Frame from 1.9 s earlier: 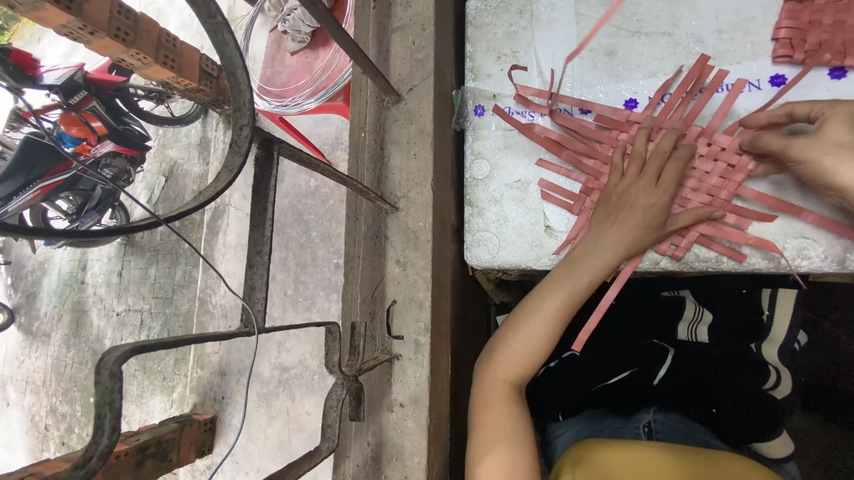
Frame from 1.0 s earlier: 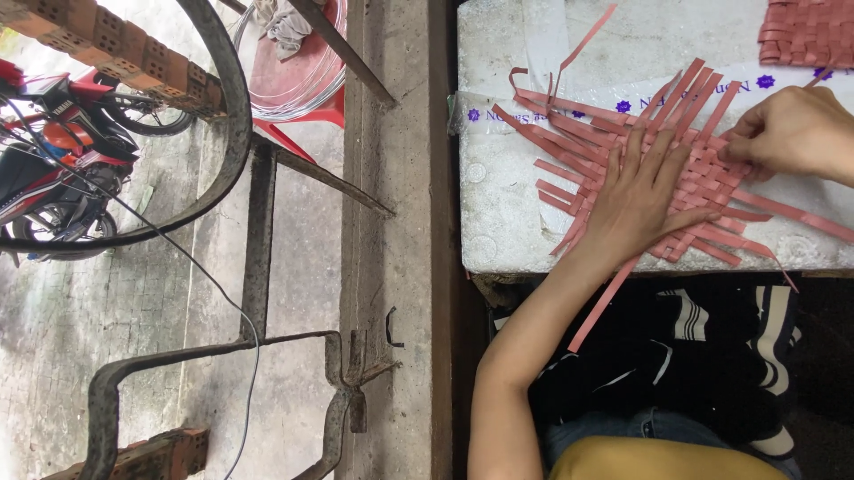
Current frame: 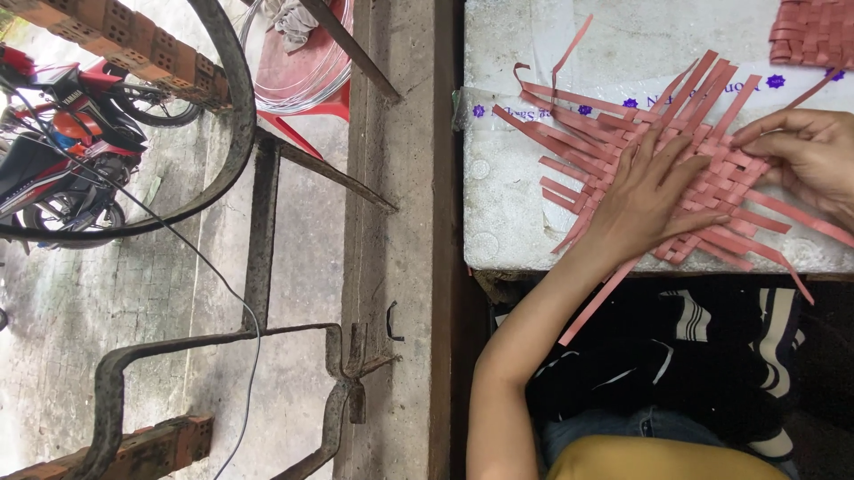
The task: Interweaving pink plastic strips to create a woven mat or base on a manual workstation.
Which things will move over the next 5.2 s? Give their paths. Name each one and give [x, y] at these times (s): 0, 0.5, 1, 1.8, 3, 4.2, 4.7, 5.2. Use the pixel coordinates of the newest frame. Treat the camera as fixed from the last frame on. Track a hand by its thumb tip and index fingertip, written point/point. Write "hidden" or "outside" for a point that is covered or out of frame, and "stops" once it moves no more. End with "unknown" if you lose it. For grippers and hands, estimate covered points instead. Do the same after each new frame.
left hand: [719, 228]/[709, 159] [725, 212]/[728, 149] [698, 237]/[703, 176] [702, 237]/[697, 157] [703, 231]/[692, 154] [706, 233]/[693, 157] stops
right hand: [743, 143]/[735, 140] [746, 152]/[734, 141] [740, 158]/[740, 138] [724, 150]/[728, 129] [733, 131]/[700, 141] [723, 145]/[752, 146] [714, 146]/[736, 168] [724, 132]/[731, 142]

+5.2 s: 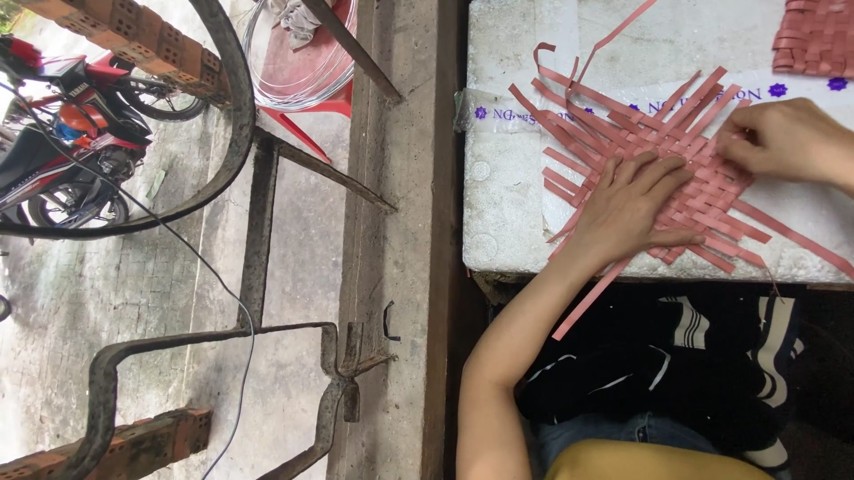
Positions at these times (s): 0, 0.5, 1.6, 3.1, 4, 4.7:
left hand: [699, 244]/[689, 171] [698, 243]/[689, 171] [688, 242]/[676, 162] [690, 220]/[669, 200] [674, 195]/[672, 194] [694, 221]/[669, 184]
right hand: [720, 141]/[727, 152] [705, 167]/[705, 158] [671, 204]/[677, 203] [708, 162]/[734, 163] [693, 187]/[667, 177] [711, 180]/[733, 173]

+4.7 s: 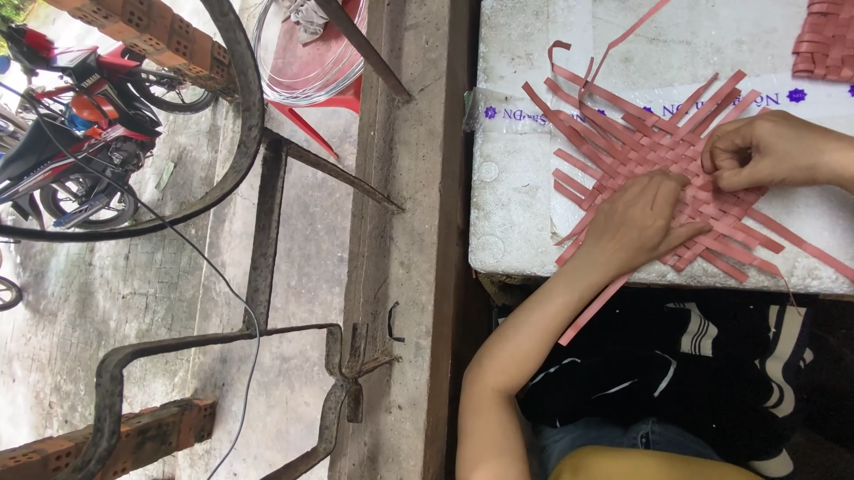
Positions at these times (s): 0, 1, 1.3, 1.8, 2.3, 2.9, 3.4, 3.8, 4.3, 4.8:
left hand: [706, 229]/[682, 190] [708, 231]/[683, 189] [709, 228]/[683, 189] [710, 230]/[683, 193] [708, 230]/[683, 195] [711, 228]/[676, 207] [706, 226]/[678, 208] [696, 211]/[682, 200] [681, 208]/[681, 203] [689, 211]/[678, 205]
right hand: [725, 186]/[748, 180] [713, 174]/[717, 182] [701, 176]/[718, 179] [697, 195]/[715, 187] [721, 181]/[717, 180] [720, 176]/[717, 184] [719, 182]/[708, 178] [734, 167]/[735, 182] [745, 195]/[711, 181] [733, 186]/[715, 185]

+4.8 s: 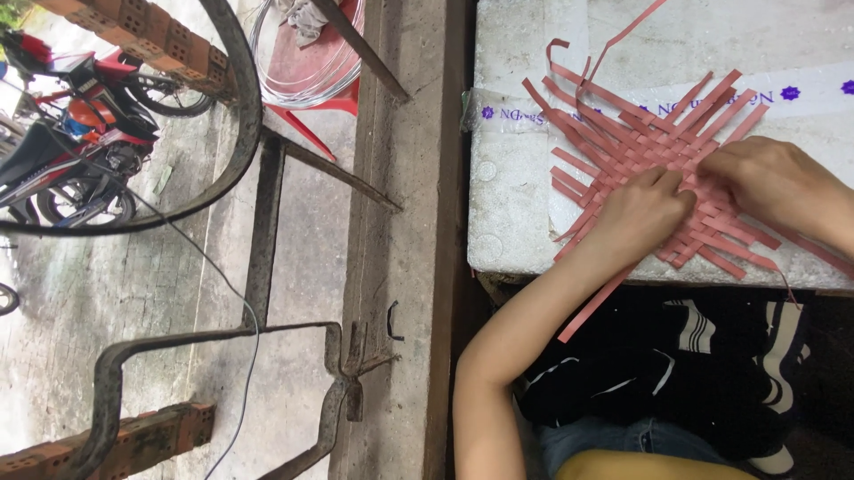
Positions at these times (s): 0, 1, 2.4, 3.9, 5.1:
left hand: [685, 210]/[674, 203] [683, 208]/[673, 217] [692, 204]/[689, 204] [691, 208]/[688, 202] [650, 198]/[671, 190]
right hand: [728, 184]/[710, 183] [716, 182]/[707, 166] [708, 193]/[703, 180] [706, 193]/[728, 186] [686, 210]/[701, 223]

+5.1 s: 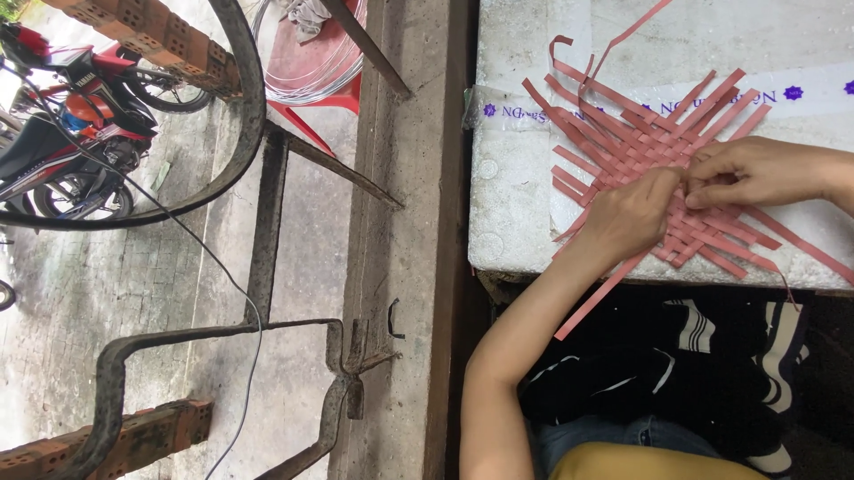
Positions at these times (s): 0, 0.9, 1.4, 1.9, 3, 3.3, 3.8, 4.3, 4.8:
left hand: [652, 191]/[674, 183] [661, 191]/[668, 192] [645, 197]/[666, 194] [651, 183]/[659, 187] stops
right hand: [689, 203]/[704, 216] [685, 206]/[689, 216] [714, 192]/[718, 203] [726, 192]/[727, 207] [688, 197]/[689, 202] [694, 197]/[702, 202] [702, 200]/[702, 201] [690, 207]/[697, 209] [695, 193]/[703, 206]

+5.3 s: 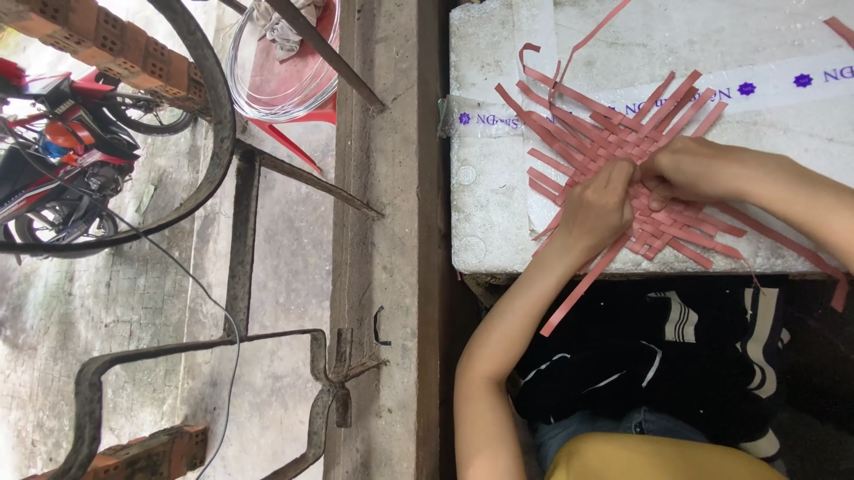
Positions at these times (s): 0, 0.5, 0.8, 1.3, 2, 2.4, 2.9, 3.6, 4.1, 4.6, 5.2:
left hand: [613, 186]/[629, 180] [637, 219]/[626, 215] [640, 210]/[630, 205] [640, 213]/[634, 205] [638, 213]/[633, 213] [657, 244]/[640, 216] [639, 209]/[637, 206] [630, 203]/[644, 204] [607, 215]/[629, 192] [649, 253]/[627, 188] [646, 253]/[625, 193]
right hand: [666, 189]/[677, 193] [652, 203]/[667, 202] [660, 195]/[672, 194] [667, 184]/[676, 185] [670, 176]/[676, 190] [674, 180]/[679, 186] [656, 188]/[661, 194] [651, 185]/[675, 188] [654, 216]/[637, 214] [645, 214]/[665, 210] [640, 202]/[640, 202]

